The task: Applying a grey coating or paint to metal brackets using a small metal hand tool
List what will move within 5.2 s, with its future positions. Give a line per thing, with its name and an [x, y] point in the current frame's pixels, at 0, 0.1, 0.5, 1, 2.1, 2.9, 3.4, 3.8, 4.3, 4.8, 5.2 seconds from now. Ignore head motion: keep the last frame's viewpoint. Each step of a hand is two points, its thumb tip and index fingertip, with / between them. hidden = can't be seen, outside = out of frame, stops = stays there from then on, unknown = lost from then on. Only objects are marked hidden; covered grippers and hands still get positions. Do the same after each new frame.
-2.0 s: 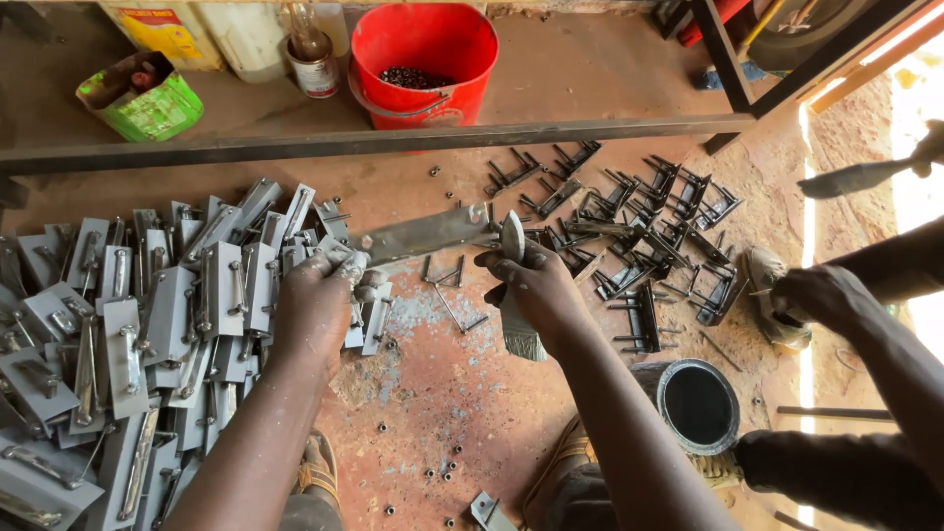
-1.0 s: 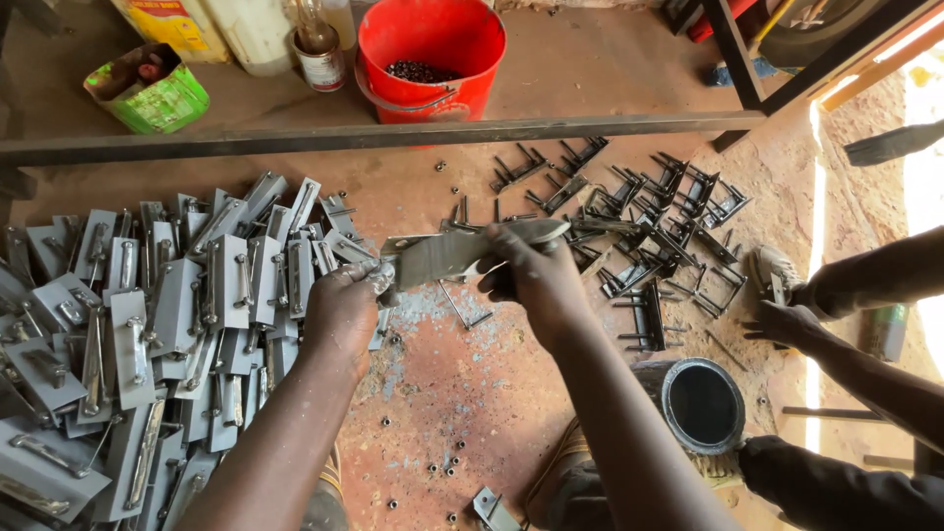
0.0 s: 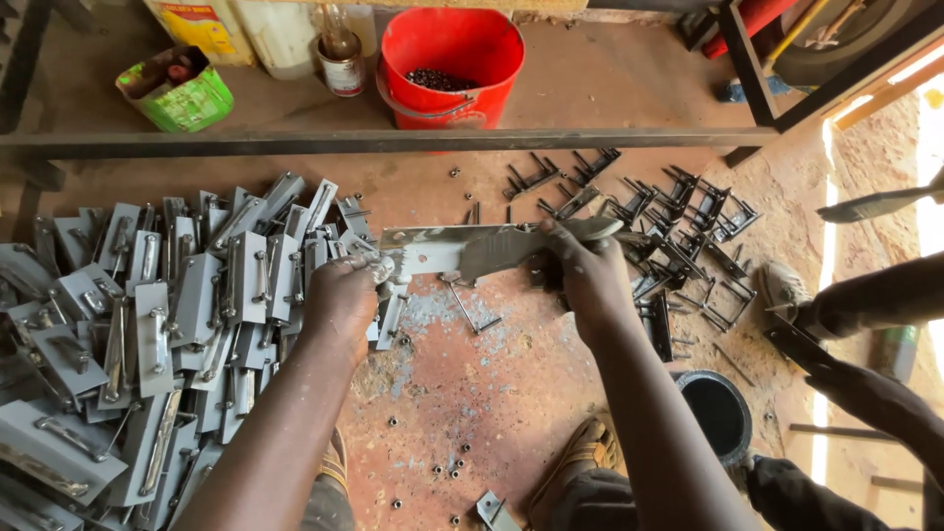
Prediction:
grey paint-covered brush: [534, 243] [544, 243] [547, 238] [563, 238] [463, 262] [473, 242] [496, 235] [518, 234] [500, 238] [551, 235] [553, 238]
metal angle bracket with holes: [443, 251] [441, 246] [441, 243] [439, 245] [437, 266] [439, 258] [447, 262] [447, 258] [433, 251] [459, 255] [462, 258]
left hand: [378, 281]/[379, 271] [372, 273]/[372, 259] [376, 264]/[377, 254] [370, 264]/[372, 255] [408, 273]/[409, 273] [392, 273]/[396, 273] [398, 278]/[398, 262] [393, 278]/[387, 258] [376, 272]/[376, 254] [406, 262]/[398, 243] [407, 269]/[410, 277]
right hand: [541, 222]/[540, 240] [557, 226]/[556, 244] [562, 218]/[557, 235] [568, 216]/[568, 231] [438, 275]/[436, 265] [479, 241]/[475, 230] [495, 234]/[491, 228] [523, 229]/[523, 223] [498, 230]/[497, 230] [528, 245]/[532, 249] [538, 235]/[546, 235]

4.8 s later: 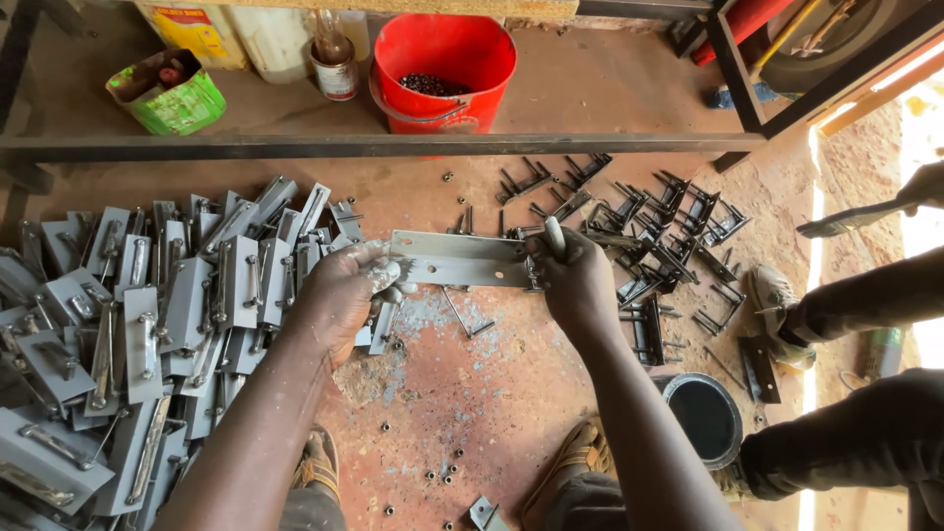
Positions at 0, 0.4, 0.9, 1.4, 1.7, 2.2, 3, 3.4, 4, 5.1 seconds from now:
grey paint-covered brush: [552, 240] [554, 244] [582, 237] [508, 236] [569, 224] [587, 219] [582, 215] [493, 244] [511, 248] [534, 220]
metal angle bracket with holes: [460, 260] [463, 262] [441, 259] [455, 263] [430, 243] [441, 253] [433, 248] [459, 268] [476, 273] [456, 260]
left hand: [407, 265]/[400, 246] [409, 272]/[411, 280] [390, 279]/[397, 296] [409, 272]/[425, 293] [381, 264]/[396, 282] [401, 266]/[405, 287] [392, 260]/[396, 279] [414, 274]/[419, 291] [427, 261]/[438, 293] [413, 268]/[425, 286]
right hand: [528, 250]/[532, 254] [539, 240]/[547, 240] [602, 203]/[582, 228] [507, 224]/[505, 234] [559, 224]/[561, 237] [593, 207]/[588, 213] [598, 197]/[586, 203] [511, 228]/[508, 236] [533, 215]/[524, 246] [564, 203]/[538, 210]

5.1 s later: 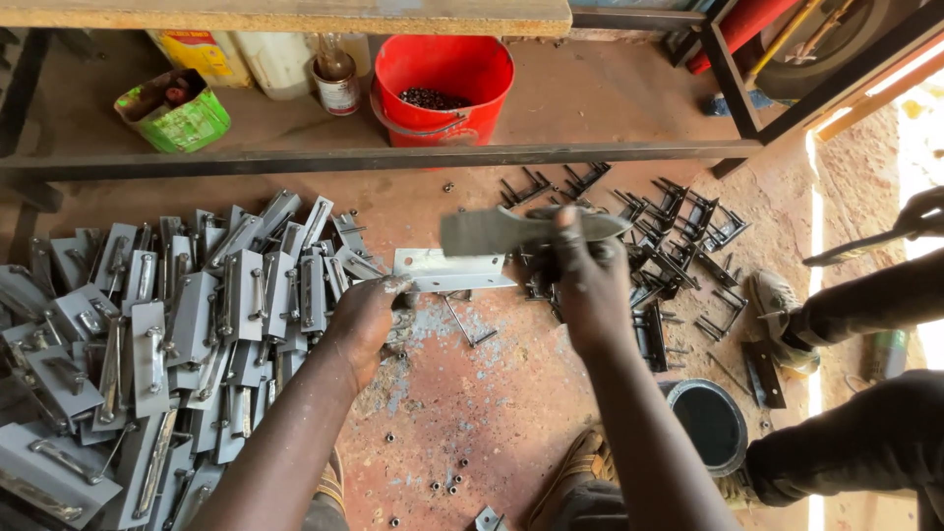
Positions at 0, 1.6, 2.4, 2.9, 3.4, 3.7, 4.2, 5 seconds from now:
grey paint-covered brush: [528, 230] hidden hidden hidden hidden [666, 244] [473, 279] [468, 318]
metal angle bracket with holes: [453, 270] [449, 250] [450, 252] [415, 200] [384, 187] [329, 183] [450, 246] [444, 292]
left hand: [410, 279]/[423, 297] [415, 266]/[427, 289] [415, 273]/[416, 289] [385, 233]/[410, 255] [353, 225]/[386, 241] [313, 227]/[343, 235] [431, 272]/[448, 291] [423, 300]/[436, 294]
right hand: [556, 212]/[531, 219] outside [485, 69]/[492, 65] [584, 137]/[585, 131] unknown

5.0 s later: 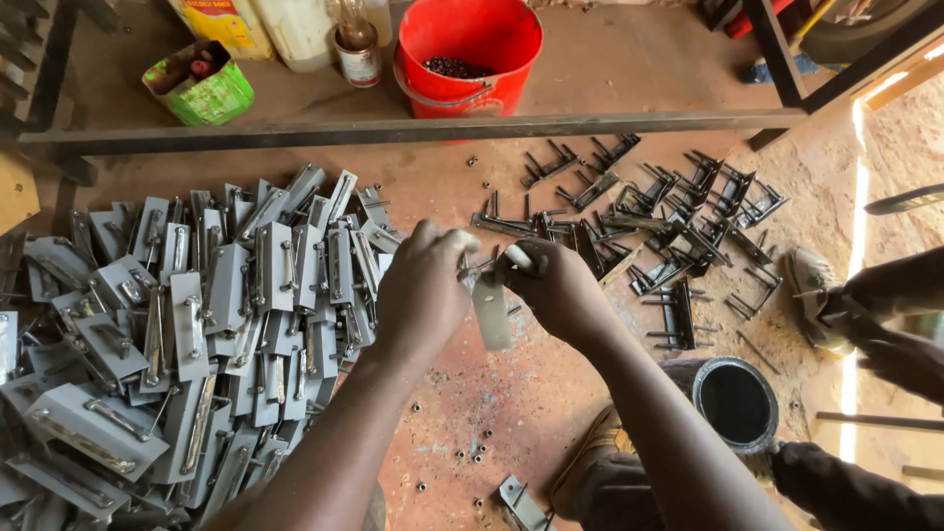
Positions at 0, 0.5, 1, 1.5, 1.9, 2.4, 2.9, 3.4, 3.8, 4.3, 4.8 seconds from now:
grey paint-covered brush: [499, 295] [504, 291] [550, 234] [582, 205] [609, 186] [646, 193] [537, 282] [532, 344] [528, 388] [522, 420] [527, 417]
metal angle bracket with holes: [475, 268] [480, 276] [483, 270] [458, 216] [470, 205] [474, 219] [455, 214] [418, 236] [436, 246] [431, 243] [446, 248]
thin metal bar with two bolt prongs: [485, 297] [485, 297] [485, 297] [485, 297] [485, 297] [485, 297] [485, 297] [485, 324] [486, 345] [490, 367] [486, 366]
left hand: [454, 276]/[467, 270] [470, 289]/[477, 289] [441, 271]/[449, 261] [401, 234]/[405, 237] [416, 234]/[411, 239] [417, 237]/[414, 236] [376, 247]/[388, 243] [352, 249]/[357, 247] [373, 250]/[377, 247] [375, 246]/[384, 243] [387, 248]/[397, 254]
right hand: [499, 274]/[506, 274] [500, 273]/[505, 274] [561, 200]/[560, 230] [592, 195]/[585, 200] [608, 196]/[605, 185] [653, 180]/[640, 186] [541, 298]/[542, 297] [493, 294]/[478, 282] [491, 358]/[493, 364] [484, 371]/[491, 379] [479, 370]/[489, 383]

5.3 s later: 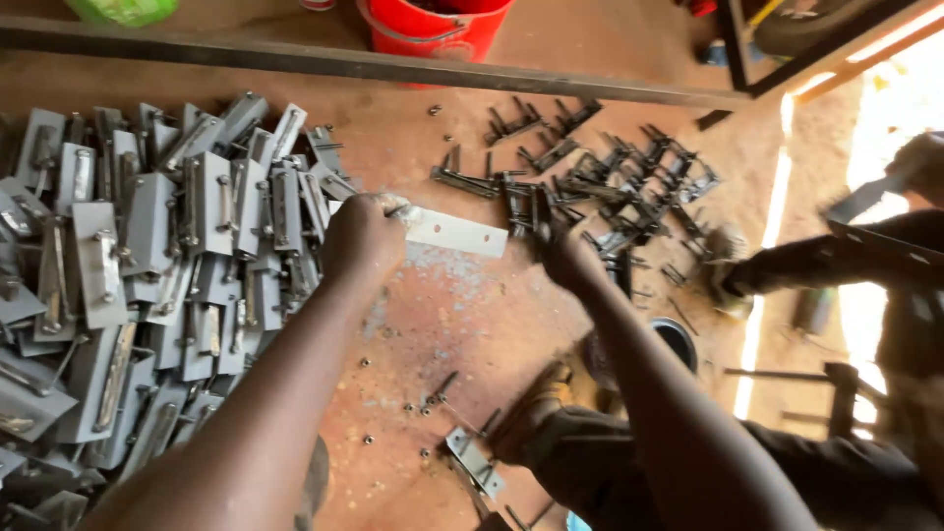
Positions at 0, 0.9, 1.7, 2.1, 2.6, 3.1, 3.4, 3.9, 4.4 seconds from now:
grey paint-covered brush: [549, 229] [577, 217] [528, 233] [514, 264] [530, 298] [535, 321] [546, 259] [531, 236] [494, 244]
metal angle bracket with holes: [447, 232] [483, 232] [482, 268] [487, 310] [498, 213] [471, 230] [440, 266] stops
thin metal bar with two bolt prongs: [537, 221] [545, 218] [482, 268] [507, 301] [494, 247] hidden hidden hidden hidden
left hand: [397, 219]/[405, 211] [426, 223]/[433, 213] [450, 236]/[455, 235] [483, 255]/[486, 259] [453, 247]/[445, 263] [464, 248]/[444, 271] [432, 273]/[402, 276] [433, 276]/[387, 280] [453, 272]/[392, 278]
right hand: [541, 246]/[539, 244] [551, 219]/[543, 217] [509, 231]/[509, 227] [500, 275]/[502, 266] [501, 233]/[493, 249] [483, 279]/[472, 289] [544, 232]/[538, 261] [512, 237]/[519, 234] [496, 237]/[496, 231]

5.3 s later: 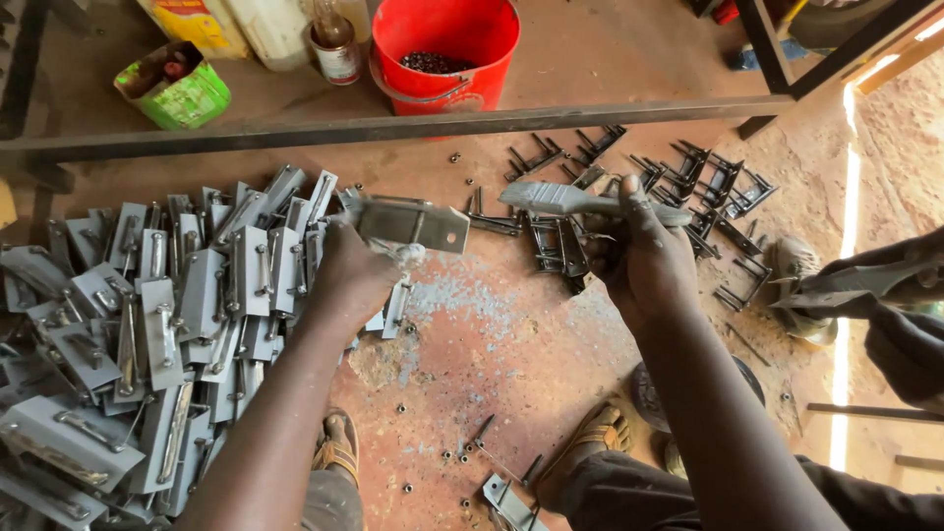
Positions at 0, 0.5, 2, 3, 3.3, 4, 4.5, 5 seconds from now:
grey paint-covered brush: [590, 204] [531, 242] [532, 291] [535, 484] [507, 445] [558, 315] [535, 321] [521, 322]
metal angle bracket with holes: [410, 224] [385, 204] [403, 338] [435, 304] [419, 292] [423, 275] [433, 284] [421, 275]
thin metal bar with two bolt prongs: [499, 462] [499, 462] [499, 462] [486, 448] [488, 419] [518, 284] [497, 290] [476, 289]
thin metal bar with two bolt prongs: [395, 236] [402, 182] hidden [453, 286] [439, 273] [439, 260] [449, 268] [435, 261]
left hand: [420, 245]/[387, 223] [429, 241]/[342, 167] [402, 330]/[368, 336] [399, 266]/[426, 350] [395, 242]/[429, 335] [404, 235]/[444, 306] [416, 241]/[446, 314] [399, 238]/[436, 308]
right hand: [626, 181]/[602, 203] [562, 206]/[550, 239] [529, 263]/[524, 270] [490, 448]/[493, 450] [488, 406]/[490, 401] [524, 265]/[517, 259] [489, 273]/[486, 270] [476, 276]/[472, 275]

